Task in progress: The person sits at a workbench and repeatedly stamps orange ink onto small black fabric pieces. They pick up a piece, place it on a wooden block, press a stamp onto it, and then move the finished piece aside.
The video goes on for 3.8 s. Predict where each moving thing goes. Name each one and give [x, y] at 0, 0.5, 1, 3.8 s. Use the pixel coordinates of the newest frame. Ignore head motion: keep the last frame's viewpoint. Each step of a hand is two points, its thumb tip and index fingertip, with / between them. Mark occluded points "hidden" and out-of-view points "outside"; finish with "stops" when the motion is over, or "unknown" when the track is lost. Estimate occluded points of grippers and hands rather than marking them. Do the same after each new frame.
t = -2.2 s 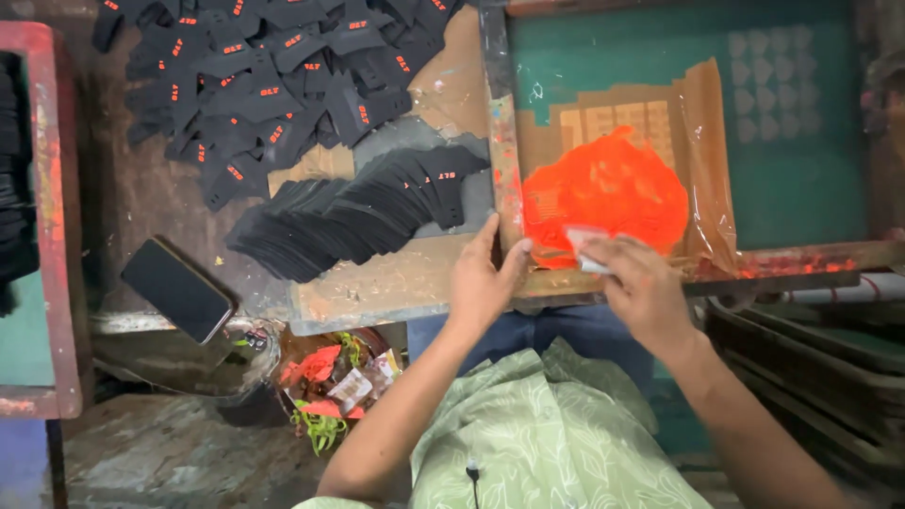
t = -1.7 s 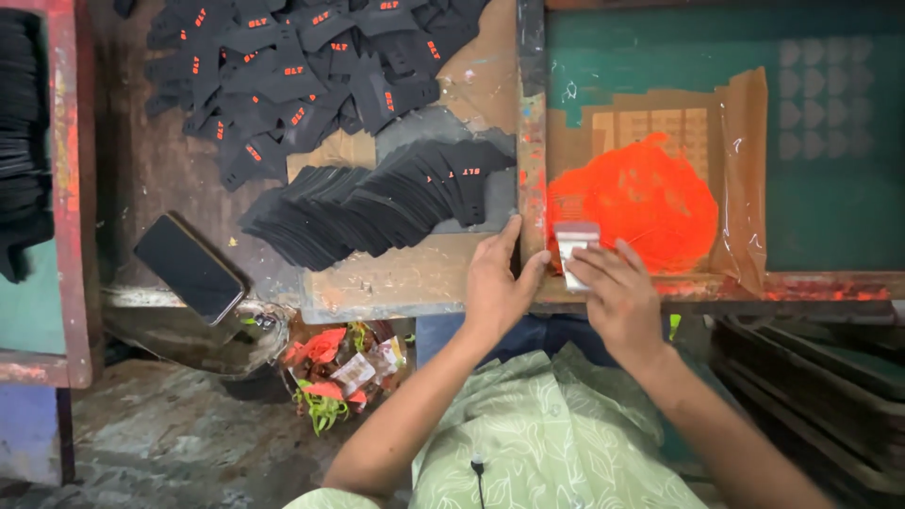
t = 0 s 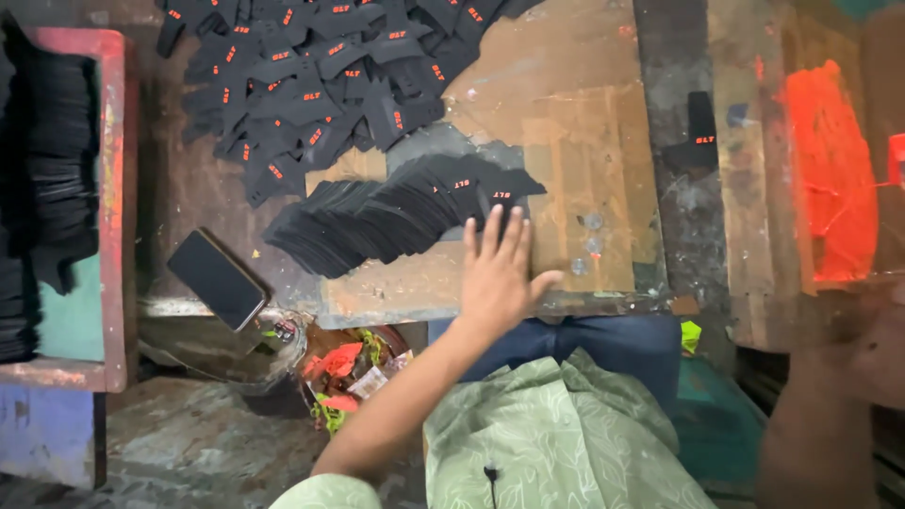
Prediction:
wooden screen printing frame with green mesh: hidden hidden [820, 177] [798, 178]
small metal-handled squeegee: hidden hidden [867, 238] [833, 241]
black fabric piece with orange logo: [505, 191] [556, 192] [579, 199] hidden
black fabric piece with orange logo: [461, 182] [461, 182] [461, 182] [579, 204]
left hand: [556, 270]/[518, 215] [551, 242]/[558, 212] [578, 263]/[583, 227] [599, 295]/[582, 229]

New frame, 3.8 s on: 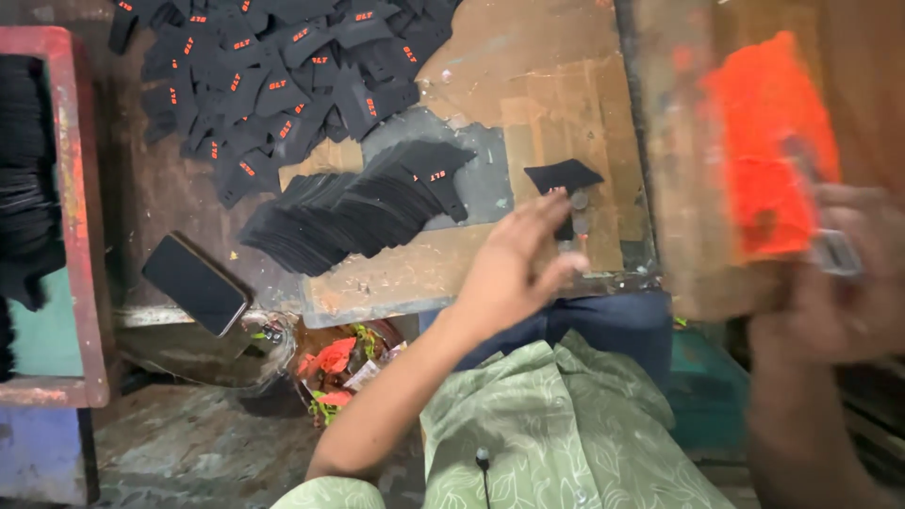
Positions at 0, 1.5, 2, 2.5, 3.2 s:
wooden screen printing frame with green mesh: [785, 148] hidden hidden [801, 166] [730, 119]
small metal-handled squeegee: [820, 212] hidden hidden [872, 224] [627, 209]
black fabric piece with orange logo: [563, 184] [579, 205] hidden hidden hidden
black fabric piece with orange logo: [440, 175] [440, 175] [560, 191] [564, 186] [521, 165]
left hand: [586, 277]/[566, 210] [555, 189]/[545, 187] [561, 244]/[566, 224] [562, 251]/[574, 222] [543, 231]/[524, 176]

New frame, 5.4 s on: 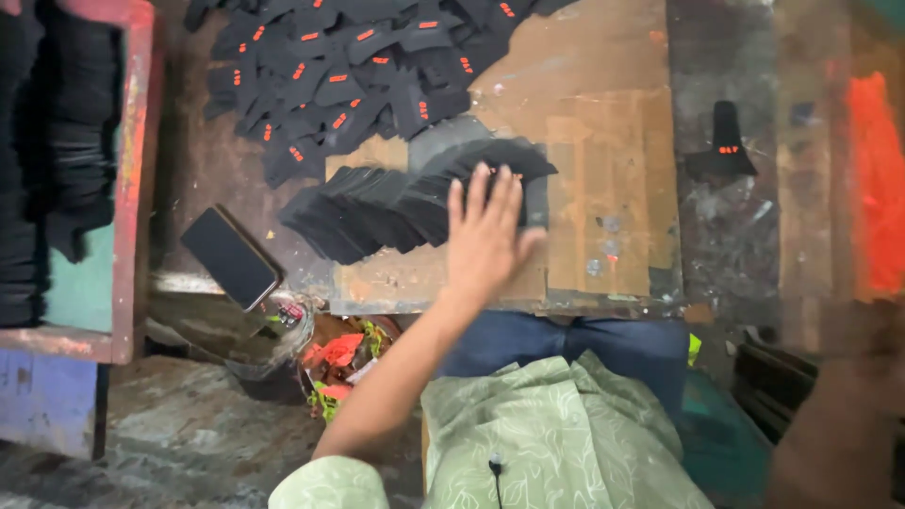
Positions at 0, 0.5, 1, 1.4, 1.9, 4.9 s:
wooden screen printing frame with green mesh: hidden hidden [862, 209] [856, 191] [741, 156] hidden
small metal-handled squeegee: hidden hidden outside outside [601, 250] hidden
black fabric piece with orange logo: [515, 170] [560, 186] [612, 200] [606, 202] hidden hidden
black fabric piece with orange logo: hidden [496, 170] [496, 170] [496, 170] [496, 170] [599, 193]
left hand: [538, 231]/[506, 182] [557, 251]/[570, 211] [599, 277]/[617, 241] [591, 247]/[598, 221] [558, 241]/[529, 213] [611, 302]/[604, 235]

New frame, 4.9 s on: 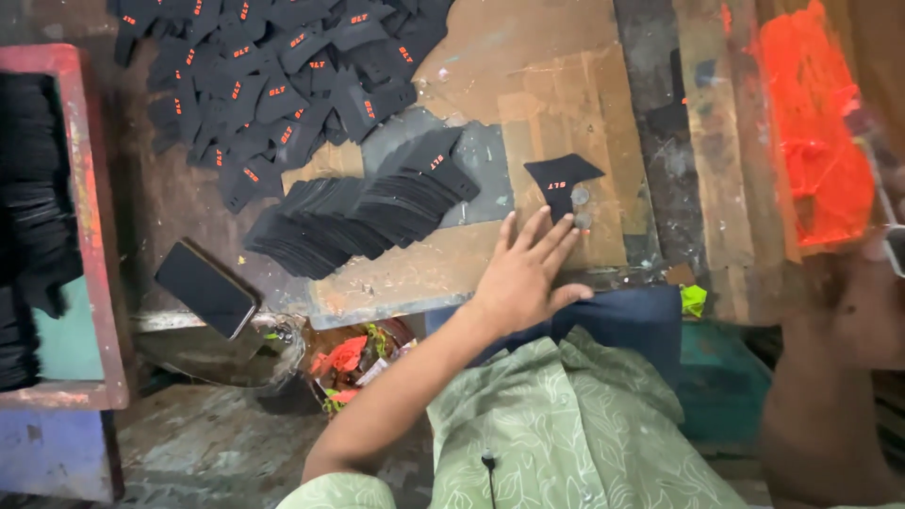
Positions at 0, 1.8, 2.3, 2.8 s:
black fabric piece with orange logo: [561, 181] [510, 158] [305, 100] [305, 100]
black fabric piece with orange logo: [440, 163] hidden [514, 165] [556, 177]
left hand: [587, 291]/[572, 223] [474, 154]/[465, 156] [573, 256]/[531, 196] [584, 286]/[569, 215]

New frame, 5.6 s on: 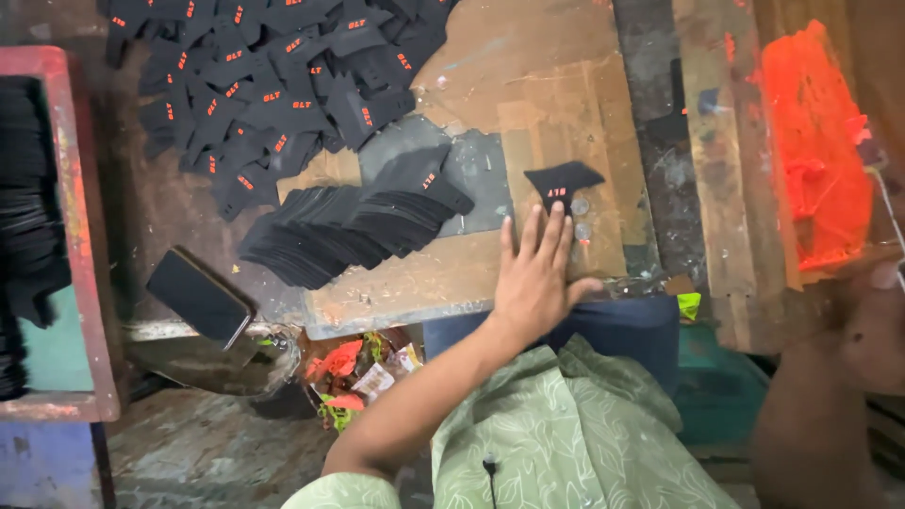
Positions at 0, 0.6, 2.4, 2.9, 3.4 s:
wooden screen printing frame with green mesh: [802, 163] [684, 131] hidden hidden [776, 149]
small metal-handled squeegee: [882, 191] [615, 200] hidden hidden [850, 202]
black fabric piece with orange logo: [561, 185] hidden [497, 94] hidden hidden
black fabric piece with orange logo: [433, 180] [433, 180] hidden [466, 190] [548, 187]
left hand: [598, 286]/[566, 221] [519, 242]/[499, 210] [460, 94]/[459, 91] [540, 259]/[491, 211] [576, 300]/[562, 235]
right hand: [886, 277]/[886, 237] [630, 229]/[617, 203] unknown

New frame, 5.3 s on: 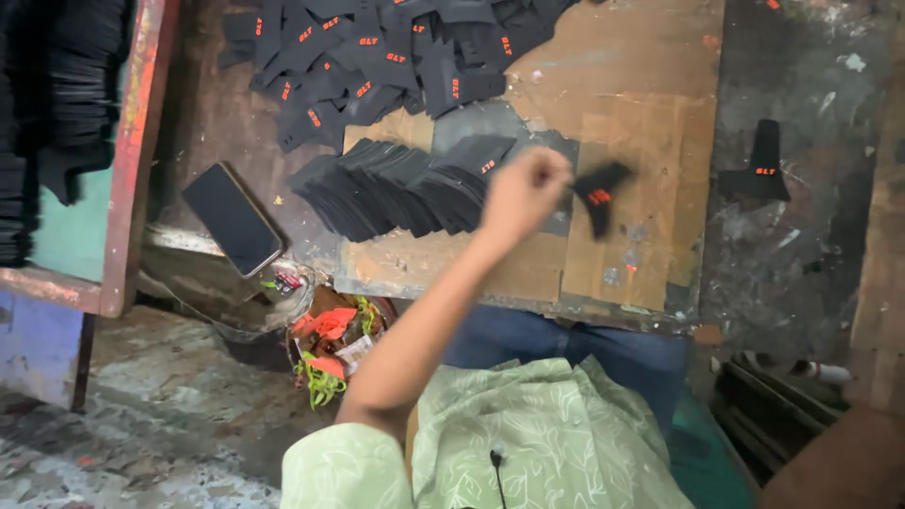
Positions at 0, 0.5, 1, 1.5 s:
black fabric piece with orange logo: [488, 164] [533, 176] [626, 202] hidden
left hand: [556, 171]/[551, 165] [585, 250]/[543, 195] [638, 326]/[635, 250] [582, 244]/[552, 208]

